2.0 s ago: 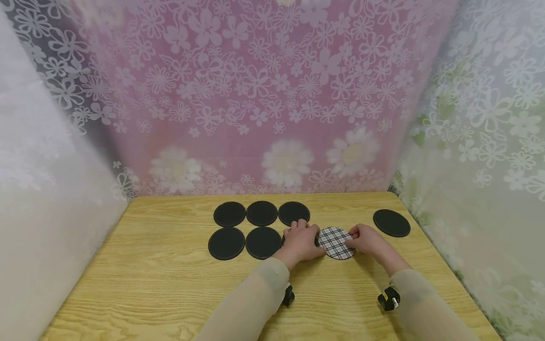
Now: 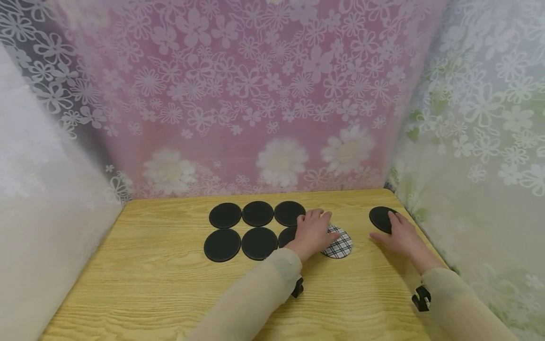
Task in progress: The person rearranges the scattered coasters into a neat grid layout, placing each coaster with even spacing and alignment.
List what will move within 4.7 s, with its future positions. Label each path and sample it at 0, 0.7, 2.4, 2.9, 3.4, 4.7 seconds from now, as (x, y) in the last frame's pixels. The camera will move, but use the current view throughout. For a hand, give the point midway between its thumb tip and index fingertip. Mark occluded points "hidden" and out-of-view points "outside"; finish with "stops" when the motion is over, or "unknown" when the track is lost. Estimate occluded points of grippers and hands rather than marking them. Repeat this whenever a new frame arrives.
round black coaster: (387, 220) (386, 219) hidden hidden (373, 252) (367, 237)
left hand: (341, 223) (343, 223) (358, 241) (369, 256) (369, 258) (360, 239)

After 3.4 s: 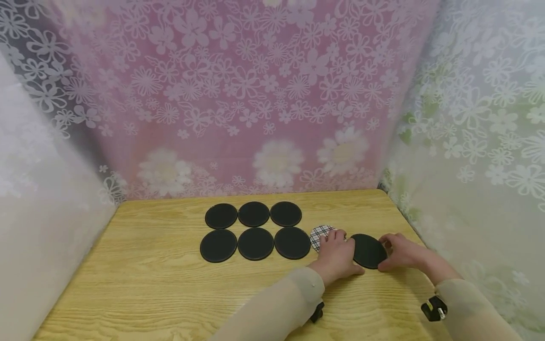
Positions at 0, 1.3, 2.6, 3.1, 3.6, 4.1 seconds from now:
round black coaster: (368, 251) (362, 237) (320, 208) (319, 210) stops
left hand: (364, 257) (355, 238) (313, 213) stops
right hand: (385, 253) (382, 231) (340, 205) (338, 207) (328, 217) unknown

